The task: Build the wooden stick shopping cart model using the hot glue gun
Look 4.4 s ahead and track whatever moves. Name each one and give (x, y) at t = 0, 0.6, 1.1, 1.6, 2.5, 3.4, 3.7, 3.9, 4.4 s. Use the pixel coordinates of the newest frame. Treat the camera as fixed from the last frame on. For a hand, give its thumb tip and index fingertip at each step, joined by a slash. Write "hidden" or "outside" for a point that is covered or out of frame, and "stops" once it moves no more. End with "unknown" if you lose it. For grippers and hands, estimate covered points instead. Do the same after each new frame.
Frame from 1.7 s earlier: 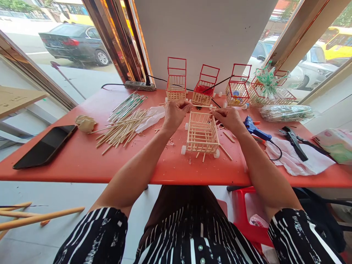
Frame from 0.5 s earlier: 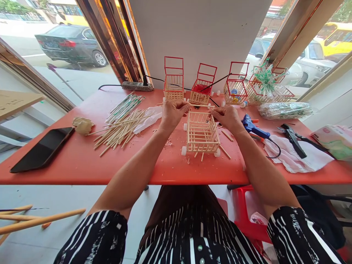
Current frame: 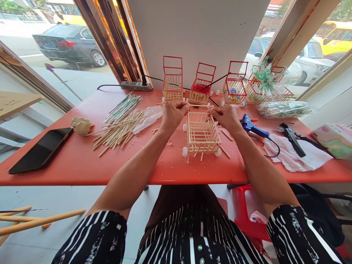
wooden crossbar stick: (200, 106) (207, 106) (208, 108) (208, 108) (200, 105) stops
left hand: (189, 105)/(190, 109) (206, 106)/(212, 105) (209, 106)/(216, 107) (207, 107)/(214, 109) (187, 106)/(188, 104) (188, 106)/(190, 107) stops
right hand: (209, 111)/(208, 116) (210, 111)/(209, 119) (211, 111)/(212, 120) (211, 112)/(212, 121) (213, 105)/(212, 108) (209, 108)/(212, 111) stops

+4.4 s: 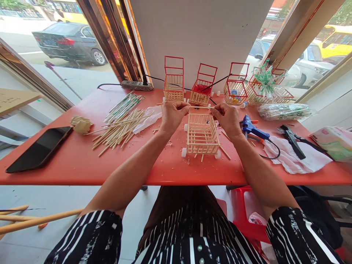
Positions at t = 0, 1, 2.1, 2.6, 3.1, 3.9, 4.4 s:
unpainted wooden stick shopping cart: (202, 136) (202, 136) (202, 136) (202, 136) (202, 136) (199, 128) (198, 121)
wooden crossbar stick: (200, 107) (200, 107) (201, 107) (201, 108) (200, 107) (195, 103) (195, 98)
left hand: (188, 107)/(191, 109) (190, 107)/(191, 110) (189, 107)/(190, 110) (189, 109)/(190, 109) (190, 109)/(192, 110) (183, 105)/(185, 107) (178, 107)/(182, 96)
right hand: (209, 108)/(212, 113) (209, 108)/(210, 113) (211, 112)/(209, 112) (210, 112)/(209, 110) (209, 107)/(205, 103) (211, 105)/(208, 117) (211, 105)/(209, 108)

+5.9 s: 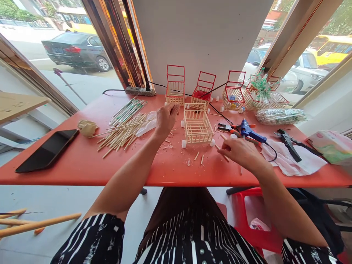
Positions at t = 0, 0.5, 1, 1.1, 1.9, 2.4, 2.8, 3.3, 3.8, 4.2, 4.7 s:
blue hot glue gun: (250, 132) (250, 132) (250, 132) (250, 132) (250, 132) (250, 132) (248, 131) (288, 102) (285, 108) (276, 112) (234, 131)
thin wooden stick: (222, 153) (226, 140) (235, 110) (237, 114) (214, 135) (217, 147) stops
short wooden stick piece: (196, 155) (196, 155) hidden hidden hidden (202, 124) (200, 123) (200, 119) stops
left hand: (178, 104)/(176, 116) (177, 104)/(177, 113) (202, 154)/(200, 155) (198, 156)/(197, 158) (200, 151)/(204, 156) (207, 127)/(203, 125) (203, 127)/(199, 125) (200, 123)/(198, 123) stops
right hand: (220, 148)/(226, 152) (231, 145)/(232, 149) (229, 114)/(231, 114) (230, 116)/(233, 117) (219, 137)/(216, 141) (250, 129)/(248, 125) (252, 137)/(250, 130) (268, 109)/(264, 112) (265, 119)/(256, 123) (256, 120)/(248, 125) (218, 139)/(216, 141)

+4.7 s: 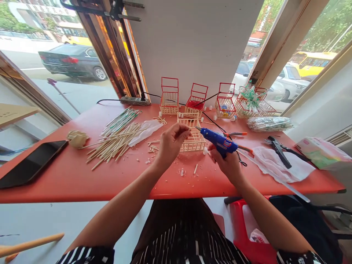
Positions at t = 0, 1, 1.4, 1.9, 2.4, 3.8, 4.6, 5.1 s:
blue hot glue gun: (220, 142) (218, 141) (219, 140) (221, 139) (226, 136) (220, 143) stops
short wooden stick piece: (192, 128) (191, 129) (189, 127) (187, 126) (196, 141) (191, 135) stops
left hand: (189, 132)/(189, 132) (190, 132)/(191, 133) (186, 129)/(187, 131) (186, 129)/(186, 130) (195, 143)/(194, 145) (189, 138)/(192, 140) stops
right hand: (209, 148)/(208, 149) (211, 148)/(210, 152) (211, 147)/(211, 152) (212, 146)/(212, 150) (218, 142)/(217, 148) (211, 152)/(214, 155) (211, 151)/(216, 157) (211, 151)/(217, 158)

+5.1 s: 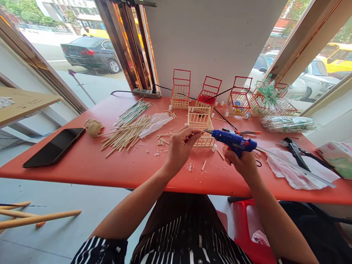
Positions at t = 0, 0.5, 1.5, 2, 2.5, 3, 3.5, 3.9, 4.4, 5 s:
blue hot glue gun: (234, 141) (233, 141) (234, 142) (232, 141) (270, 132) (269, 139) (260, 139) stops
thin wooden stick: (220, 154) (220, 154) (220, 154) (220, 154) (220, 154) (220, 154) (220, 154) (220, 154) (221, 150) (230, 133)
short wooden stick piece: (202, 131) (202, 131) (202, 131) (196, 129) (196, 129) (198, 132) (199, 133) (199, 134) (199, 134) (198, 123)
left hand: (200, 133)/(203, 135) (201, 133)/(204, 135) (201, 132)/(201, 136) (201, 131)/(196, 131) (201, 130)/(199, 133) (203, 134)/(199, 135) (204, 136)/(199, 136) (204, 137)/(199, 137) (204, 137)/(200, 138) (205, 125)/(199, 127)
right hand: (223, 150)/(228, 157) (223, 149)/(228, 156) (224, 148)/(228, 156) (227, 146)/(227, 143) (267, 141)/(271, 133) (266, 146)/(268, 140) (261, 148)/(260, 141) (263, 145)/(259, 134) (223, 149)/(223, 151) (228, 136)/(228, 137)

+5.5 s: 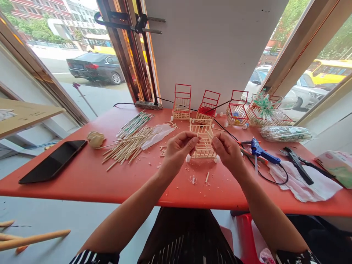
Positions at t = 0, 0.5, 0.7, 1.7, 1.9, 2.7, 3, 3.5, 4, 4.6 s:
thin wooden stick: (210, 134) (209, 140) (209, 141) (208, 141) stops
left hand: (203, 139)/(198, 140) (206, 143)/(204, 142) stops

